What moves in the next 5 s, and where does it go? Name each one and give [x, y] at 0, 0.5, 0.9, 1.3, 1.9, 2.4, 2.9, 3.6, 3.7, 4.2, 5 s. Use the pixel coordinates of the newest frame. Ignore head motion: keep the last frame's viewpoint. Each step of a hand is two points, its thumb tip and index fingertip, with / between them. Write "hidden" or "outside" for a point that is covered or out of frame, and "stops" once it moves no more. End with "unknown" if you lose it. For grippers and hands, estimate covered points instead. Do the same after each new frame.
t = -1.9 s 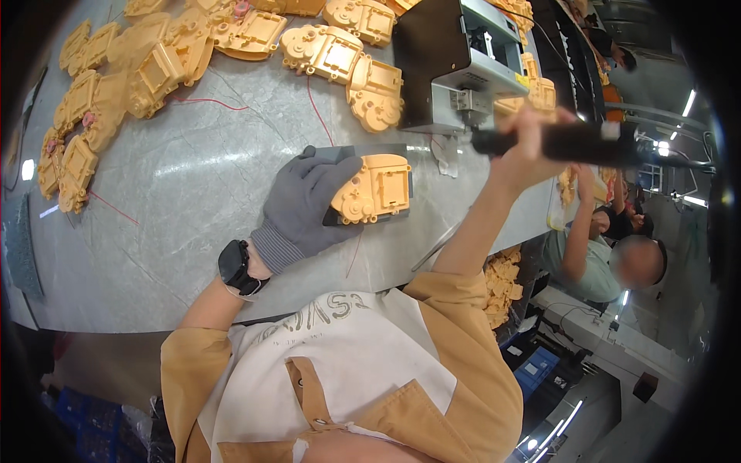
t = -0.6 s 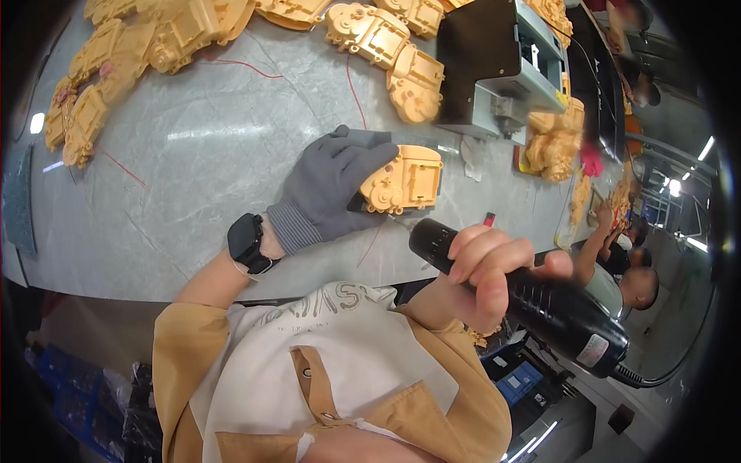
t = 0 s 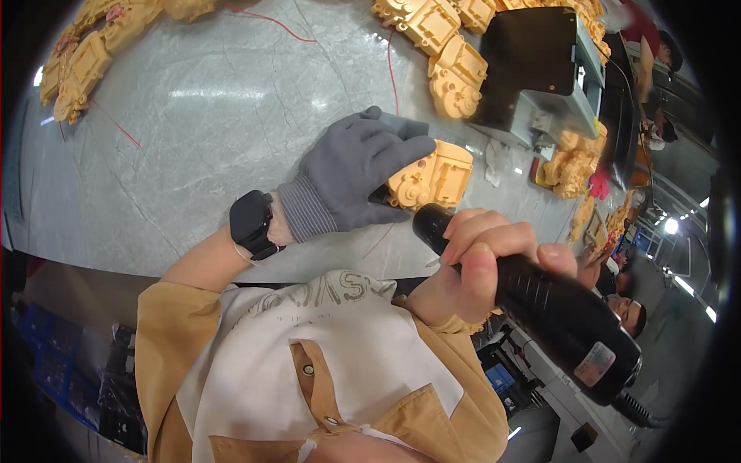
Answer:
black electric screwdriver: [535, 299] [568, 309] [615, 226] [613, 212] [590, 261] [587, 200] [586, 168] [554, 308] [549, 318] [540, 281] [539, 288]
yellow plastic toy housing: [431, 177] [433, 174] [428, 173] [430, 174] [428, 175] [426, 178] [431, 173] [388, 176] [402, 196] [174, 274] hidden
gray square fixture plate: [405, 159] [405, 159] [405, 159] [405, 159] [405, 159] [405, 159] [405, 159] [405, 159] [394, 150] [382, 132] [382, 132]
left hand: [400, 210]/[433, 144] [399, 211]/[425, 142] [399, 212]/[422, 142] [400, 210]/[425, 140] [396, 210]/[421, 129] [399, 208]/[422, 131] [416, 198]/[424, 115] [378, 171]/[373, 122] [388, 180]/[384, 122] [160, 312]/[121, 303] [129, 105]/[83, 51]
right hand: [468, 256]/[554, 252] [547, 266]/[607, 270] [621, 193]/[645, 213] [602, 174]/[629, 185] [568, 214]/[628, 200] [524, 136]/[589, 141] [516, 113]/[559, 113] unknown

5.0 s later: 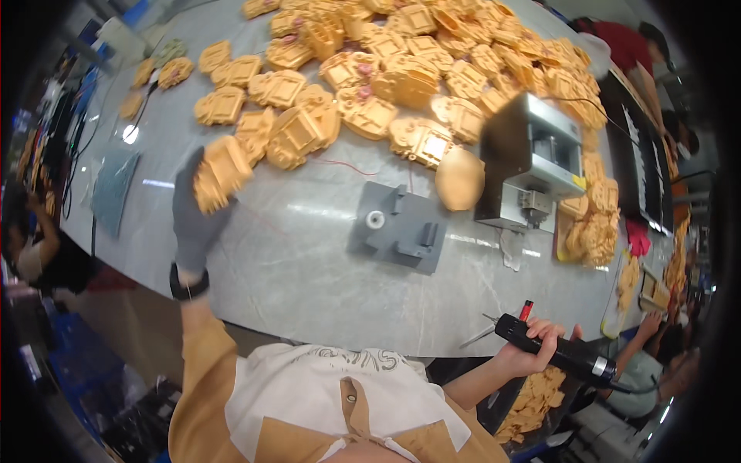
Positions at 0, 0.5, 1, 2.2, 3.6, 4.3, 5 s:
black electric screwdriver: [556, 350] [551, 349] [606, 251] [540, 318] [601, 349] [595, 274] [612, 276]
yellow plastic toy housing: [221, 172] [445, 236] [421, 245] [421, 254] stops
left hand: [245, 197]/[218, 152] [441, 272]/[474, 215] [408, 276]/[418, 228] [427, 322]/[445, 281] [522, 231]/[533, 223] [497, 189]/[500, 161] [410, 286]/[427, 233]
right hand: [555, 335]/[580, 320] [551, 330]/[580, 316] [583, 216]/[621, 215] [569, 319]/[601, 272] [620, 334]/[643, 315] [579, 237]/[611, 237] [605, 242]/[639, 244]

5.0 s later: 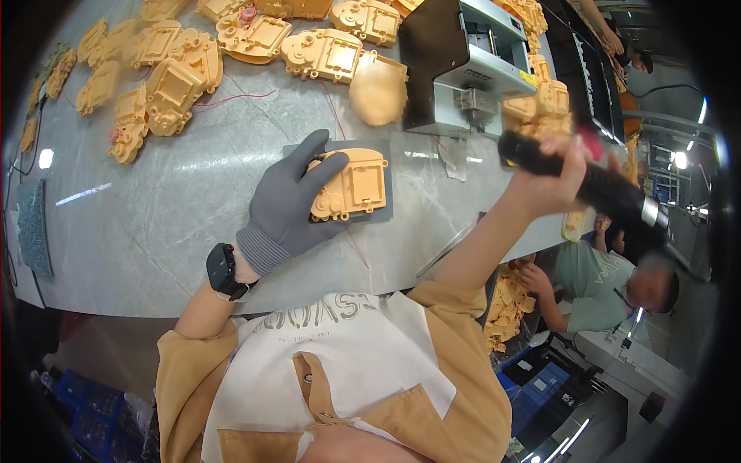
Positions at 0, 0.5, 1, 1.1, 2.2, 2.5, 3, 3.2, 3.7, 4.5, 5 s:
black electric screwdriver: [585, 183] [568, 179] [569, 129] [568, 133] [479, 237] [528, 257] [534, 219] [485, 266] [444, 254] [439, 244] [436, 250]
right hand: [574, 143]/[611, 149] [540, 141]/[585, 133] [541, 91]/[580, 91] [536, 103]/[576, 99] [412, 201]/[488, 180] [500, 224]/[571, 194] [509, 193]/[566, 167] [467, 253]/[546, 207] [412, 239]/[503, 194] [413, 232]/[488, 183] [394, 234]/[481, 185]

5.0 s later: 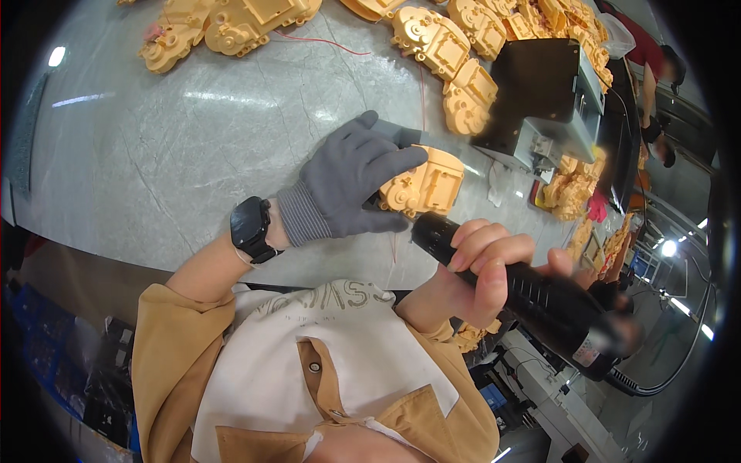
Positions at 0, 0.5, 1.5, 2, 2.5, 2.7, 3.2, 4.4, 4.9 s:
black electric screwdriver: [523, 292] [521, 291] [578, 292] [594, 242] [545, 285] [543, 273] [564, 218] [555, 297] [555, 296]
yellow plastic toy housing: [421, 183] [423, 183] [419, 181] [419, 180] [416, 182] [414, 181] [415, 184] [351, 189] hidden
gray square fixture plate: [398, 166] [398, 166] [398, 166] [398, 166] [398, 166] [398, 166] [398, 166] [353, 123] [377, 152]
left hand: [394, 220]/[420, 153] [393, 218]/[422, 155] [389, 210]/[417, 149] [390, 211]/[419, 148] [390, 210]/[415, 137] [387, 210]/[410, 134] [389, 208]/[414, 136] [340, 211]/[336, 149] [132, 242]/[100, 231]
right hand: [498, 269]/[567, 250] [454, 244]/[537, 241] [584, 254]/[617, 262] [593, 218]/[616, 220] [538, 259]/[597, 253] [535, 237]/[595, 235] [510, 153]/[582, 157] [568, 298]/[594, 273] [566, 290]/[589, 269]

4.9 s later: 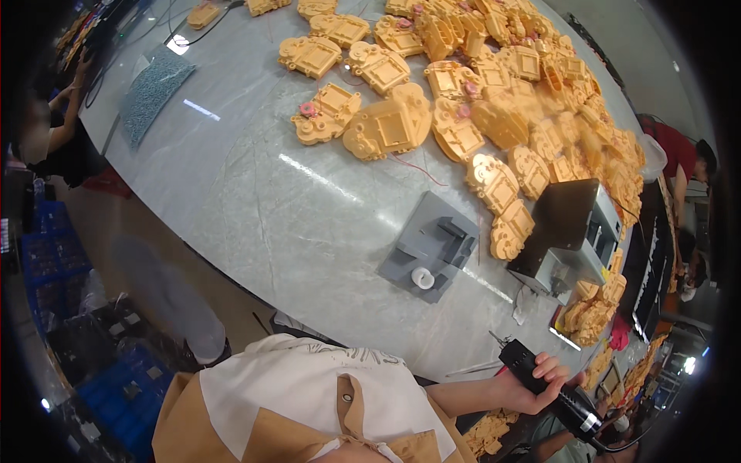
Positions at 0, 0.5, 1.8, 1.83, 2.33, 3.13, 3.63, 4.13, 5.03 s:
black electric screwdriver: [551, 390] [542, 406] [550, 390] [554, 390] [603, 352] [593, 363] [578, 369] [555, 362] [535, 378]
yellow plastic toy housing: [382, 127] [447, 254] [455, 281] [454, 278] [457, 279] [457, 289] [462, 292] [470, 293] [470, 293]
gray square fixture plate: [430, 248] [430, 248] [430, 248] [430, 248] [430, 248] [459, 285] stops
left hand: [224, 245]/[201, 220] [430, 282]/[453, 211] [443, 302]/[491, 282] [442, 302]/[490, 283] [434, 294]/[491, 284] [432, 311]/[473, 269] [435, 313]/[474, 270] [451, 334]/[477, 310] [444, 352]/[451, 331]
right hand: [561, 384]/[584, 369] [553, 398]/[573, 388] [561, 385]/[582, 372] [566, 385]/[586, 374] [610, 322]/[628, 331] [600, 332]/[620, 348] [580, 342]/[608, 340] [555, 360]/[594, 330] [555, 392]/[589, 359]

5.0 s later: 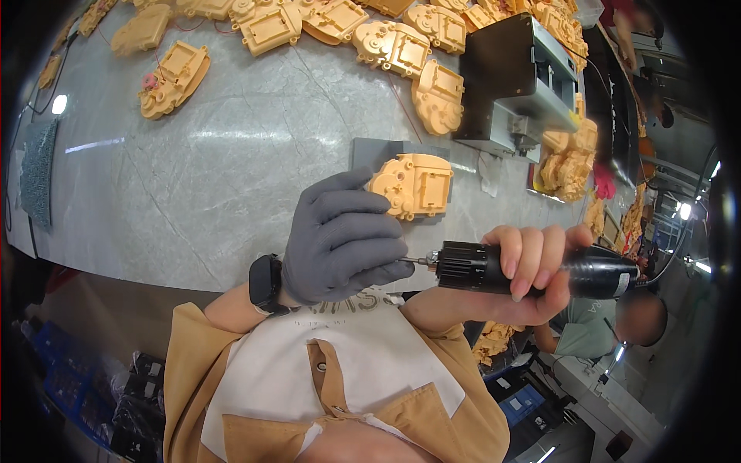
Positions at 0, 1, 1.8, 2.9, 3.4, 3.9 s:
black electric screwdriver: [535, 270] [562, 254] [532, 207] [537, 164] [535, 151] [561, 298]
left hand: [405, 272]/[400, 244] [403, 238]/[398, 155] [394, 224]/[391, 156] [401, 223]/[395, 150] [403, 217]/[402, 150] [412, 282]/[426, 227]
right hand: [567, 283]/[596, 228] [568, 245]/[617, 204] [494, 167]/[558, 144] [477, 127]/[528, 103] [458, 124]/[514, 95] [563, 310]/[633, 236]

